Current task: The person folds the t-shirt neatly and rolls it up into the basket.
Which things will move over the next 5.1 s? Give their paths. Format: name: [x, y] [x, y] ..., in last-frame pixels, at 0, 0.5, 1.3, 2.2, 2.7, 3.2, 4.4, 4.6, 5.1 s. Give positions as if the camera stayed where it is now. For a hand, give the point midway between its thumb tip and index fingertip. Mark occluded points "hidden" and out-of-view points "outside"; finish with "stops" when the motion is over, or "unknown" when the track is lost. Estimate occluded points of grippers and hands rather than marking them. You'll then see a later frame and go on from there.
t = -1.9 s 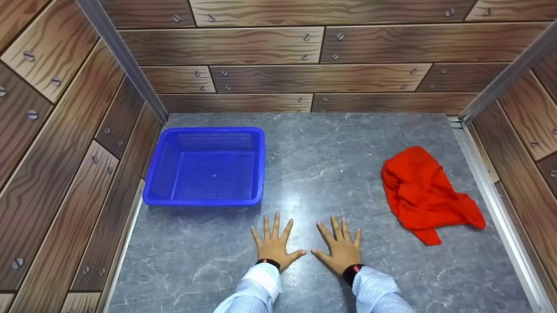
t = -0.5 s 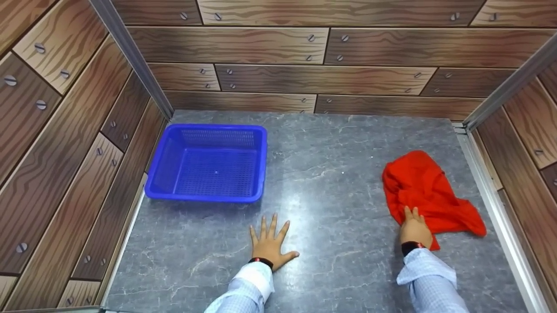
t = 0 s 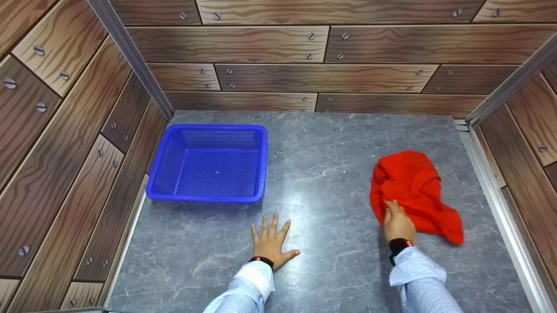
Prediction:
red t-shirt: [412, 193] [388, 196] [363, 202] [359, 200] [358, 200] [360, 197] [360, 209] [360, 215] [359, 216]
right hand: [391, 208] [351, 212] [329, 217] [365, 212] [368, 195] [393, 189] [371, 239] [396, 228] [389, 244]

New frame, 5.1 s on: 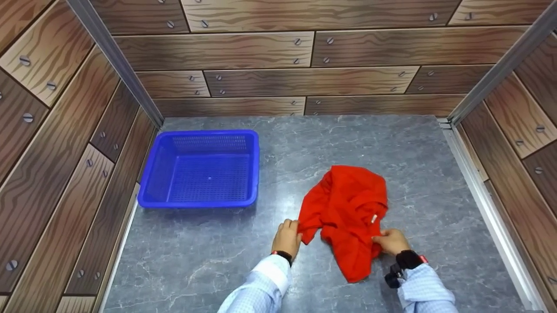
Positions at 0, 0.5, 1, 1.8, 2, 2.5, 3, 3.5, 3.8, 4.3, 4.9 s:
red t-shirt: [351, 214] [349, 216] [360, 217] [358, 221] [357, 222] [353, 221] [352, 221] [351, 222] [346, 222] [355, 225] [356, 225]
left hand: [308, 231] [295, 224] [278, 218] [287, 242] [290, 257] [290, 221] [304, 215] [293, 207] [287, 203] [311, 230] [319, 228]
right hand: [381, 240] [399, 222] [428, 215] [416, 207] [382, 201] [366, 212] [363, 215] [369, 213] [374, 212] stops

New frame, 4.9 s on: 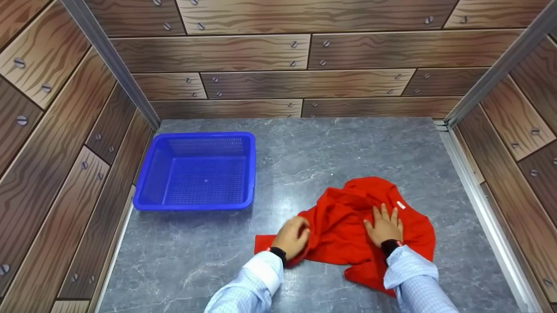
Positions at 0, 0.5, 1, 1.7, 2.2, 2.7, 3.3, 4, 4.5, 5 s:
red t-shirt: [352, 228] [354, 229] [351, 228] [340, 222] [338, 222] [342, 210] [344, 214] [340, 204] stops
left hand: [316, 231] [314, 219] [306, 208] [296, 205] [298, 234] [294, 231] [295, 240] [293, 226] [286, 236] [285, 242]
right hand: [375, 215] [365, 223] [364, 224] [367, 224] [371, 235] [380, 218] [377, 228] [374, 216] [404, 228] [422, 256]

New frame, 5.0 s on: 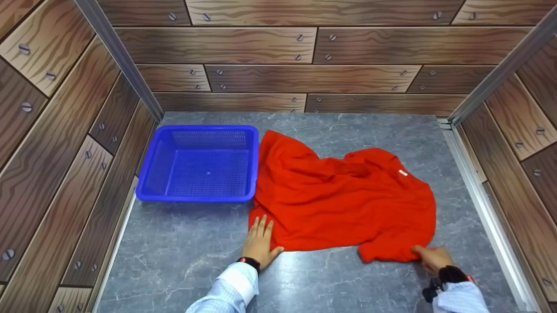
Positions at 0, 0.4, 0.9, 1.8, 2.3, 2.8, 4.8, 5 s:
right hand: [422, 253] [424, 231] [409, 219] [413, 221] [407, 221] [386, 219] [418, 254] [396, 232]

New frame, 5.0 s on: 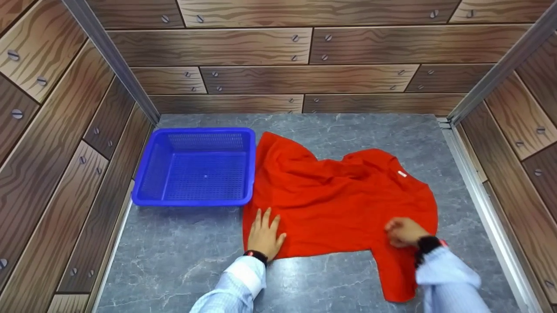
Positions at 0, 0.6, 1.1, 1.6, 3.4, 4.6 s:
red t-shirt: [342, 207] [336, 205] [336, 204] [333, 213] [337, 217] [338, 211]
right hand: [395, 234] [358, 171] [361, 177] [346, 220] [373, 216] [398, 137]

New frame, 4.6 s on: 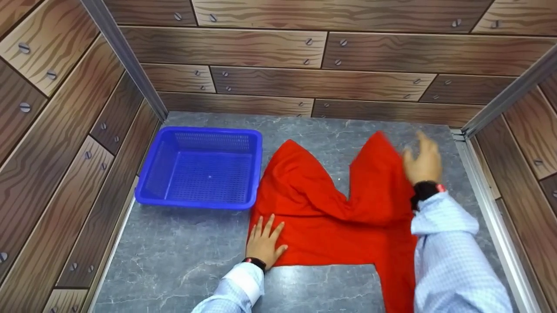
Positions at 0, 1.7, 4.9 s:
right hand: [411, 149] [420, 185] [418, 153]

